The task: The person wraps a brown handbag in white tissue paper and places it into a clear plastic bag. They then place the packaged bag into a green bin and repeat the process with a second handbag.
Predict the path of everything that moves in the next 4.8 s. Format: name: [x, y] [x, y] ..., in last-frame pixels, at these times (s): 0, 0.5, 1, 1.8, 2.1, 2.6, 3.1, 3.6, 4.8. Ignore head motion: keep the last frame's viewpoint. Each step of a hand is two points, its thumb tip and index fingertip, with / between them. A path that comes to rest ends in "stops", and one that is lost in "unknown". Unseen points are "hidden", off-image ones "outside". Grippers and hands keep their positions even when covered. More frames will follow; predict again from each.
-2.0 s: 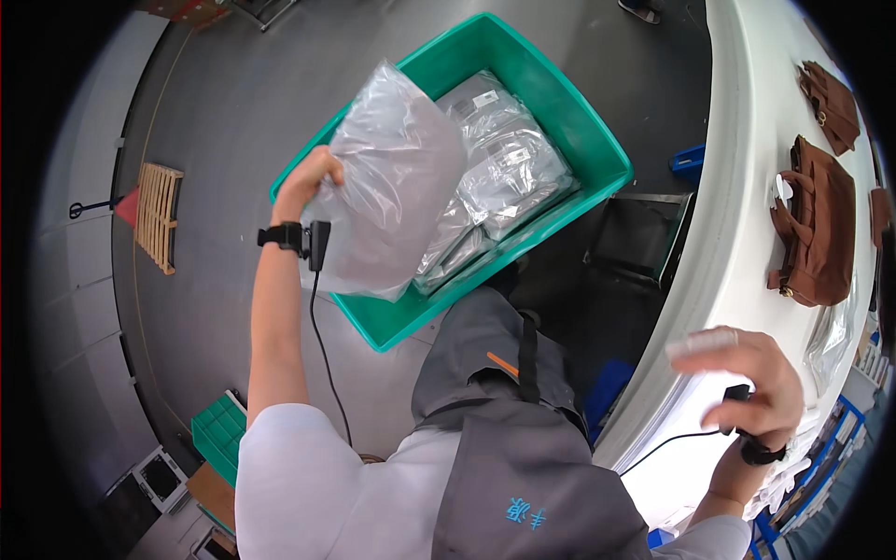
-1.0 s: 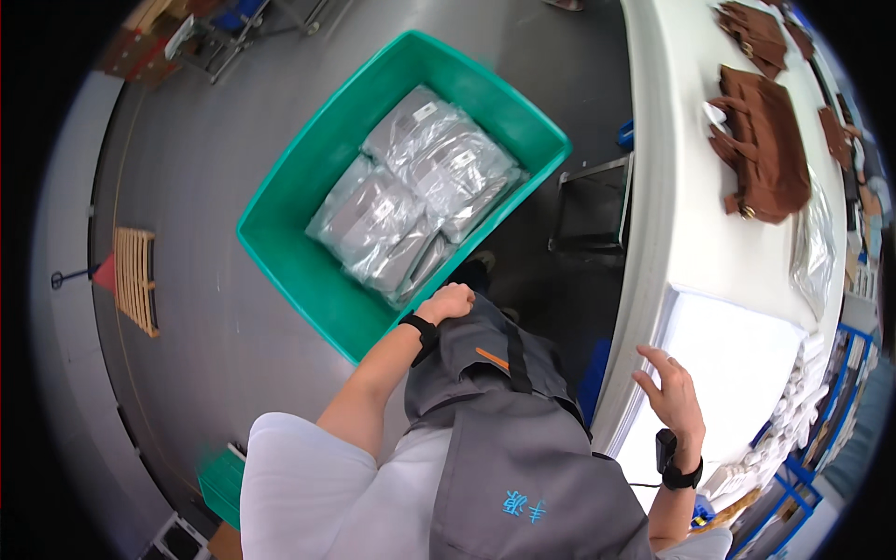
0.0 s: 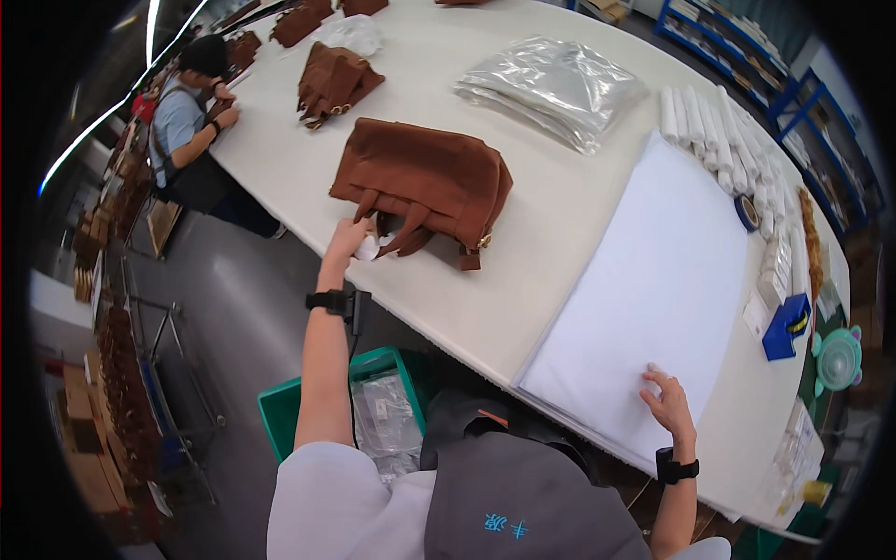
brown handbag: [423, 179] [624, 211] [668, 304] [659, 305] [658, 308] [663, 312] [663, 312] [663, 312] [662, 328]
white paper roll: [669, 115] [669, 115] [669, 115] [669, 115] [669, 115] [669, 115] [669, 115] [682, 90] [700, 267]
left hand: [369, 222]/[369, 229] [555, 220]/[548, 243] [618, 350]/[607, 350] [578, 304]/[580, 279] [569, 313]/[565, 294] [635, 238]/[627, 207] [663, 162]/[667, 146] [657, 105]/[654, 100] [653, 250]/[655, 250]
right hand: [643, 393]/[647, 375] [653, 390]/[660, 369] [692, 407]/[692, 403] [728, 350]/[729, 343] [704, 383]/[700, 379] [748, 331]/[744, 327] [728, 262]/[726, 266] [729, 270]/[728, 267] [733, 315]/[724, 306]

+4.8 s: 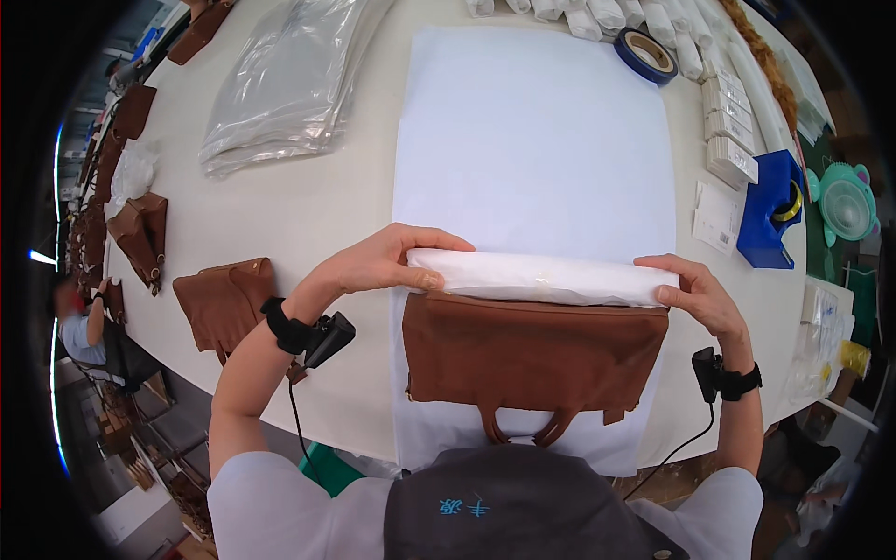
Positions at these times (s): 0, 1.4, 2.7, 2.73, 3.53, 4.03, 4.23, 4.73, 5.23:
brown handbag: [532, 354] [535, 348] [538, 328] [539, 317] [535, 289] [535, 279] [537, 281] [538, 273] [539, 264]
white tissue paper sheet: [532, 224] [532, 224] [532, 224] [532, 224] [532, 224] [532, 224] [532, 224] [532, 224] [529, 202]
left hand: [446, 285]/[469, 253] [528, 276]/[500, 271] [540, 245]/[500, 250] [542, 229]/[501, 236] [522, 263]/[535, 211] [498, 240]/[506, 190] [534, 289]/[547, 230] unknown
right hand: [656, 290]/[641, 264] [585, 275]/[604, 276] [611, 227]/[616, 219] [613, 213]/[618, 203] [597, 207]/[608, 195] [580, 205]/[600, 190] [579, 209]/[600, 195] [600, 175]/[607, 176] [577, 106]/[558, 85]

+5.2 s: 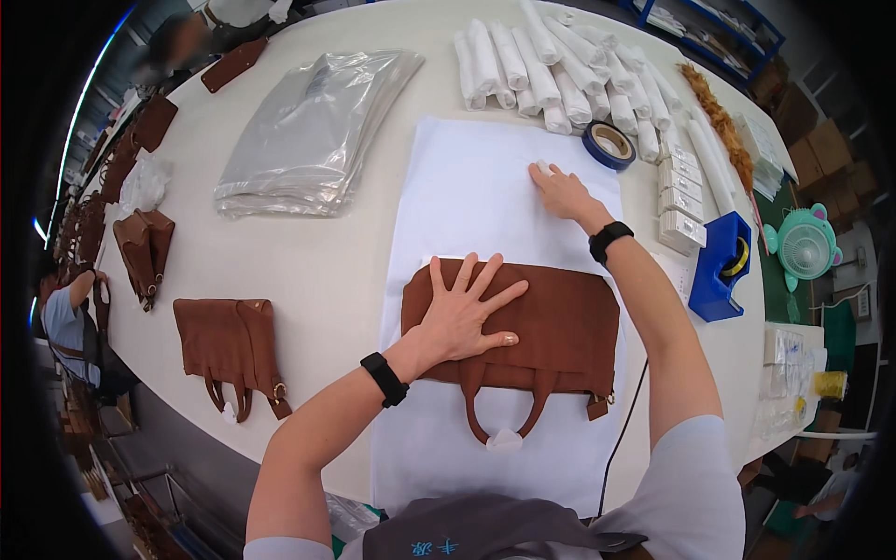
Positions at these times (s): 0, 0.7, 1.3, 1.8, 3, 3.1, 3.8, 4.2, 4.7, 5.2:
brown handbag: [510, 326] [508, 324] [519, 296] [504, 305] [515, 299] [517, 300] [503, 304] stops
white tissue paper sheet: [504, 280] [490, 295] [504, 376] [493, 365] [514, 421] [516, 424] [499, 480] [493, 387] [495, 362] [505, 373]
left hand: [515, 342]/[520, 286] [512, 337]/[517, 281] [512, 304]/[522, 255] [453, 316]/[469, 277] [503, 382]/[525, 344] [503, 380]/[525, 342] [500, 377]/[528, 344] [486, 368]/[516, 340] [367, 373]/[376, 372] [501, 393]/[514, 352]
right hand: [547, 192]/[533, 173] [542, 234]/[535, 219] [604, 361]/[588, 335] [579, 374]/[563, 340] [582, 458]/[588, 432] [581, 461]/[590, 435] [592, 463]/[609, 432] [547, 339]/[553, 335] [546, 323]/[551, 320] [555, 321]/[565, 320]

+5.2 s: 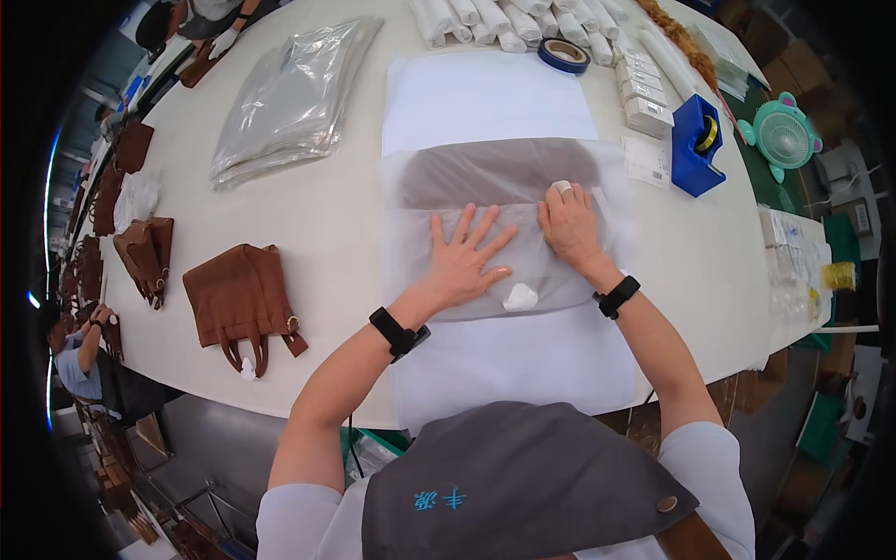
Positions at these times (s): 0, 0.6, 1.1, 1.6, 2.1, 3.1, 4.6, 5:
left hand: [510, 275]/[513, 233] [500, 267]/[508, 226] [485, 266]/[489, 229] [471, 265]/[480, 236] [462, 279]/[471, 234] [484, 271]/[487, 229] [491, 268]/[497, 227] [495, 268]/[502, 228]
right hand: [547, 201]/[556, 198] [590, 284]/[601, 259] [574, 307]/[577, 271] [629, 228]/[629, 215] [620, 234]/[617, 232] [593, 279]/[595, 278] [614, 276]/[608, 280] [641, 275]/[650, 254]

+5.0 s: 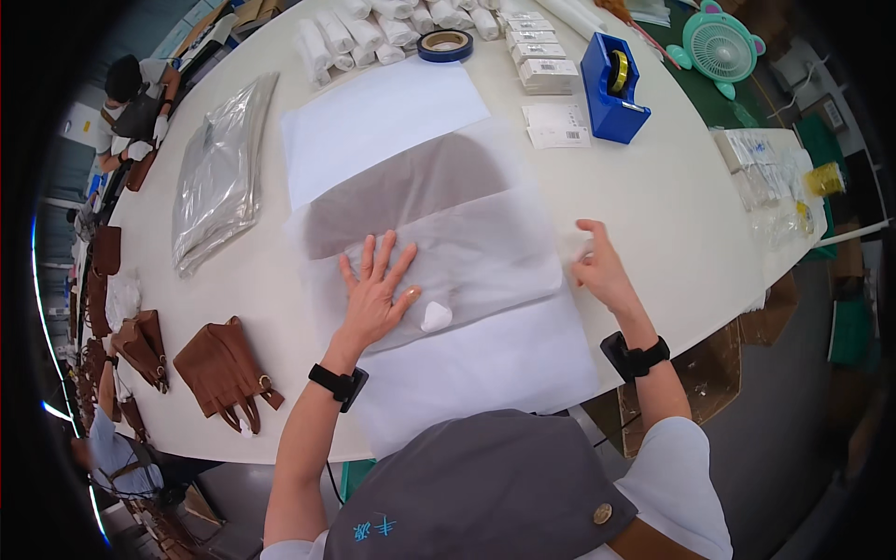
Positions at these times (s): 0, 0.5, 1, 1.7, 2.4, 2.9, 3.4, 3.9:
brown handbag: [413, 217] [413, 217] [413, 217] [413, 217] [431, 270] [420, 276] stops
white tissue paper sheet: [427, 241] [437, 237] [438, 238] [439, 240] [478, 283] [506, 302] [500, 314] [433, 307]
piece of clear tape: hidden [635, 109] [500, 153] [430, 216] hidden hidden hidden hidden
clear plastic bag: [221, 171] [221, 171] [221, 171] [221, 171] [221, 171] [225, 171] [221, 180] [260, 135]
left hand: [417, 289]/[413, 248] [420, 291]/[415, 250] [425, 286]/[408, 241] [429, 285]/[404, 240] [360, 331]/[342, 307] [244, 187]/[245, 191] [220, 188]/[219, 191] [299, 135]/[302, 110]
right hand: [576, 252]/[585, 225] [632, 99]/[631, 106] [509, 151]/[507, 158] [431, 176]/[429, 148] [528, 214]/[526, 213] [592, 200]/[593, 217] [584, 196]/[586, 211] [365, 114]/[349, 82]

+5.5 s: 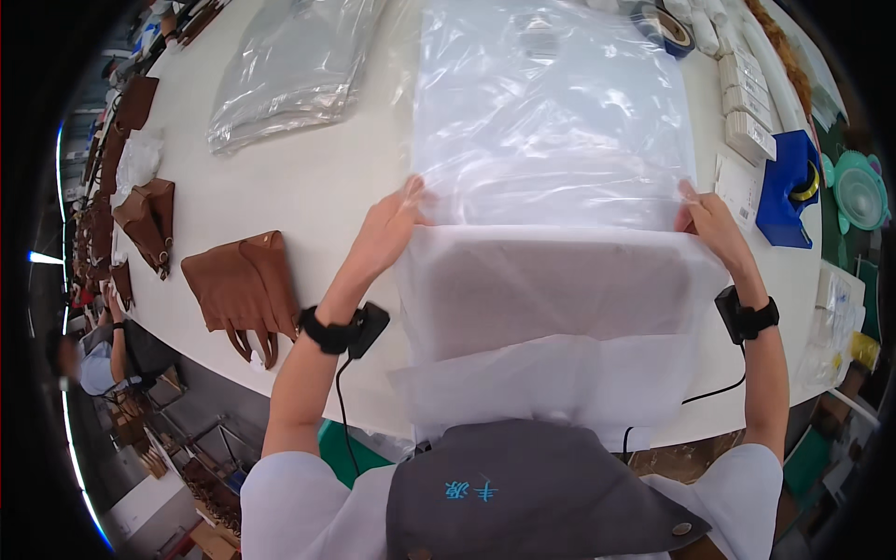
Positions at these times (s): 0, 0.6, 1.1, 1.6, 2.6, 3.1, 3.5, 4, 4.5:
brown handbag: [554, 294] [564, 306] [567, 307] [560, 307] [567, 313] [582, 159] [584, 107] stops
white tissue paper sheet: [552, 329] [563, 340] [559, 341] [555, 340] [559, 345] [580, 191] [586, 136] stops
clear plastic bag: [546, 112] [569, 160] [582, 184] [574, 197] [565, 296] [579, 179] stops
left hand: [424, 180]/[430, 206] [436, 274]/[428, 254] [433, 368]/[426, 342] [430, 318]/[419, 303] [418, 406]/[423, 397] [448, 325]/[453, 306] [439, 311]/[426, 270] [541, 279]/[554, 218] [584, 308]/[591, 295]
right hand: [682, 181]/[691, 233] [683, 272]/[693, 302] [705, 310]/[686, 317] [674, 328]/[682, 347] [657, 432]/[649, 435] [691, 311]/[681, 327] [728, 276]/[743, 252] [719, 218]/[736, 197] [722, 227]/[723, 215]

